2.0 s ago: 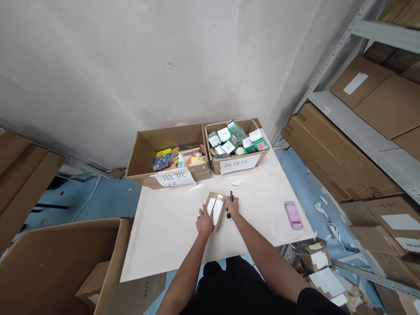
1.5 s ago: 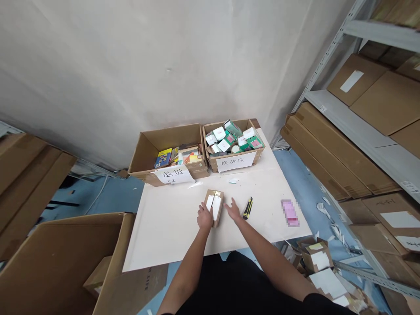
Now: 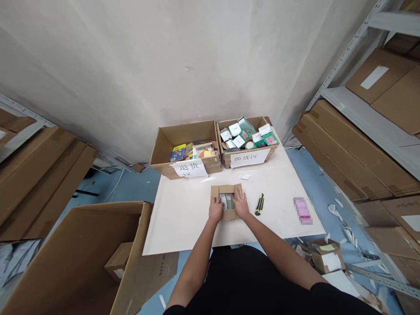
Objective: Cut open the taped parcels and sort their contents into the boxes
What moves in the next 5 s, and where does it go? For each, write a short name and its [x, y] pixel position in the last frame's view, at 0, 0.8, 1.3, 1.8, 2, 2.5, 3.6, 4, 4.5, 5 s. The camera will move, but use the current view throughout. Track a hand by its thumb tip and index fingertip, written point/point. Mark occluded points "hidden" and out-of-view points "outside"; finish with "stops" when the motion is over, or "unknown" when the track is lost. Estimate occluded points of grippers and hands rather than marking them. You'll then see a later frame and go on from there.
small cardboard parcel: [227, 202] [225, 203] [224, 203] [226, 202] [226, 203] [228, 200] [202, 201] [186, 204] [183, 205] [183, 205]
green and white book: [227, 201] [227, 201] [225, 206] [227, 208] [226, 208] [228, 206] [230, 192] [227, 201] [228, 200] [231, 204]
translucent white wrapping: hidden hidden hidden hidden hidden [224, 199] [245, 201] stops
left hand: [222, 208]/[225, 207] [226, 226]/[225, 219] [229, 225]/[226, 222] [229, 223]/[227, 221] [226, 222]/[227, 222] [225, 220]/[224, 220] [203, 220]/[202, 219] [187, 220]/[185, 209] [222, 209]/[222, 205] unknown
right hand: [235, 203]/[230, 200] [232, 193]/[231, 180] [219, 202]/[219, 191] [222, 206]/[220, 192] [223, 206]/[222, 194] [225, 202]/[225, 195] [229, 187]/[231, 183] [230, 198]/[228, 186] [239, 222]/[233, 209] [234, 213]/[233, 204]

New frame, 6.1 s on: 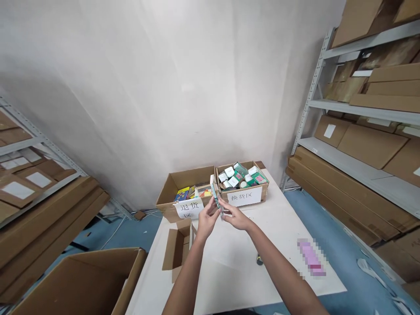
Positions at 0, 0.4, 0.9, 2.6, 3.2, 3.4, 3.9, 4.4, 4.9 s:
small cardboard parcel: [179, 249] [179, 249] [179, 249] [179, 249] [179, 249] [185, 247] [195, 247] [206, 237] [293, 247]
green and white book: [215, 192] [215, 202] [205, 194] [193, 192] stops
translucent white wrapping: [242, 238] [242, 238] [242, 238] [242, 238] [223, 237] [205, 221] [189, 251] [200, 243] [200, 243]
left hand: [221, 208]/[215, 195] [201, 209]/[200, 198] [187, 201]/[189, 191] [222, 260]/[220, 249] [215, 247]/[220, 241] [183, 254]/[185, 246] [182, 280]/[184, 276] [192, 259]/[195, 260] [277, 280]/[280, 279]
right hand: [220, 218]/[216, 201] [222, 205]/[222, 199] [197, 204]/[199, 192] [240, 268]/[240, 255] [226, 232]/[228, 235] [207, 225]/[208, 224] [184, 273]/[184, 272] [206, 267]/[206, 258] [300, 299]/[299, 293]

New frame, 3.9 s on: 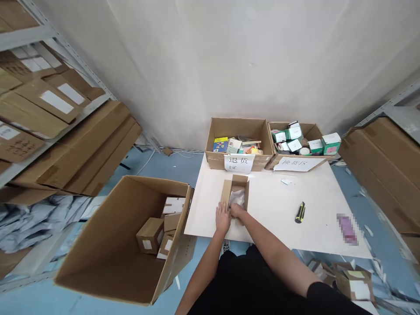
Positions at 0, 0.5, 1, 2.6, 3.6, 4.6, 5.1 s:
small cardboard parcel: [236, 194] [253, 190] [364, 226] hidden hidden hidden hidden
translucent white wrapping: [237, 198] [251, 195] [251, 195] hidden hidden hidden hidden
left hand: [230, 216]/[230, 213] [244, 206]/[247, 207] [348, 249]/[347, 247] unknown
right hand: [231, 212]/[230, 211] [257, 214]/[256, 208] [362, 264]/[361, 259] [367, 291]/[365, 273] [137, 222]/[128, 211] [167, 218]/[163, 214] [174, 219]/[169, 215]

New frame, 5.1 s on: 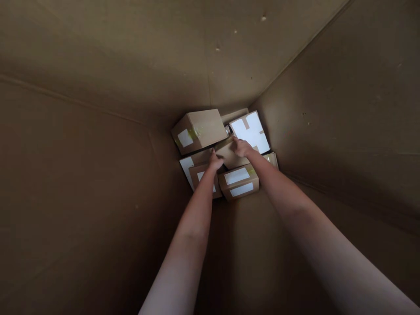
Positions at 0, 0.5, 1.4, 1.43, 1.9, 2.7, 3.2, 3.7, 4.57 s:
small taped cardboard parcel: [230, 153] [227, 145] hidden hidden outside outside outside outside outside

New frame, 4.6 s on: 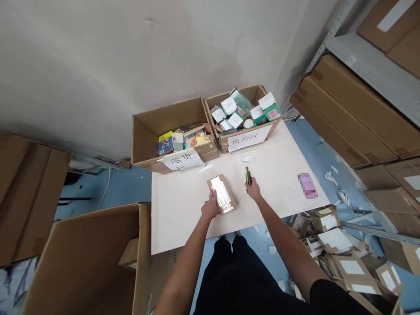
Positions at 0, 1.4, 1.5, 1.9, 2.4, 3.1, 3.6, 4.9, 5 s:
yellow and black utility knife: [249, 178] [236, 214] [237, 214] [250, 201] [243, 185] [244, 195] stops
left hand: [221, 212]/[215, 190] [224, 211]/[220, 190] [223, 212]/[220, 190] [232, 208]/[221, 190] [225, 200]/[222, 192] [228, 200]/[226, 189] stops
right hand: [248, 184]/[249, 176] [234, 228]/[231, 214] [235, 230]/[231, 216] [242, 206]/[253, 198] [242, 184]/[243, 184] [244, 194]/[244, 195] [242, 196]/[241, 194] [240, 199]/[240, 198] [241, 200]/[240, 199]

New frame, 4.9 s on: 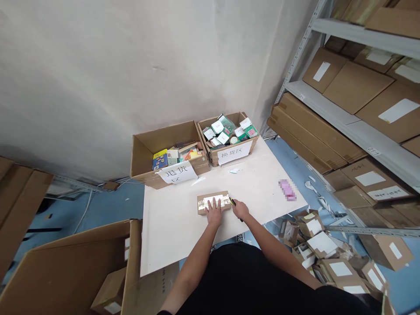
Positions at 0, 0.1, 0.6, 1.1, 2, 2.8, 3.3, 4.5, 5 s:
yellow and black utility knife: [234, 205] [234, 205] [236, 208] [231, 199] [224, 192] [223, 203] [224, 207] [226, 202] [228, 206]
small taped cardboard parcel: [214, 202] [214, 202] [214, 202] [214, 200] [205, 206] [204, 207] [204, 206] [216, 209] [217, 211]
left hand: [221, 208]/[220, 199] [221, 208]/[220, 199] [222, 208]/[220, 199] [207, 204]/[205, 196] [206, 214]/[204, 202] [208, 211]/[206, 198] [208, 210]/[206, 198] [214, 211]/[206, 204] [216, 213]/[209, 204]
right hand: [232, 205]/[232, 205] [232, 205]/[232, 205] [233, 210]/[234, 210] [223, 199]/[230, 195] [217, 198]/[223, 190] [222, 203]/[221, 198] [222, 208]/[221, 203] [219, 204]/[227, 198] [221, 204]/[226, 205]

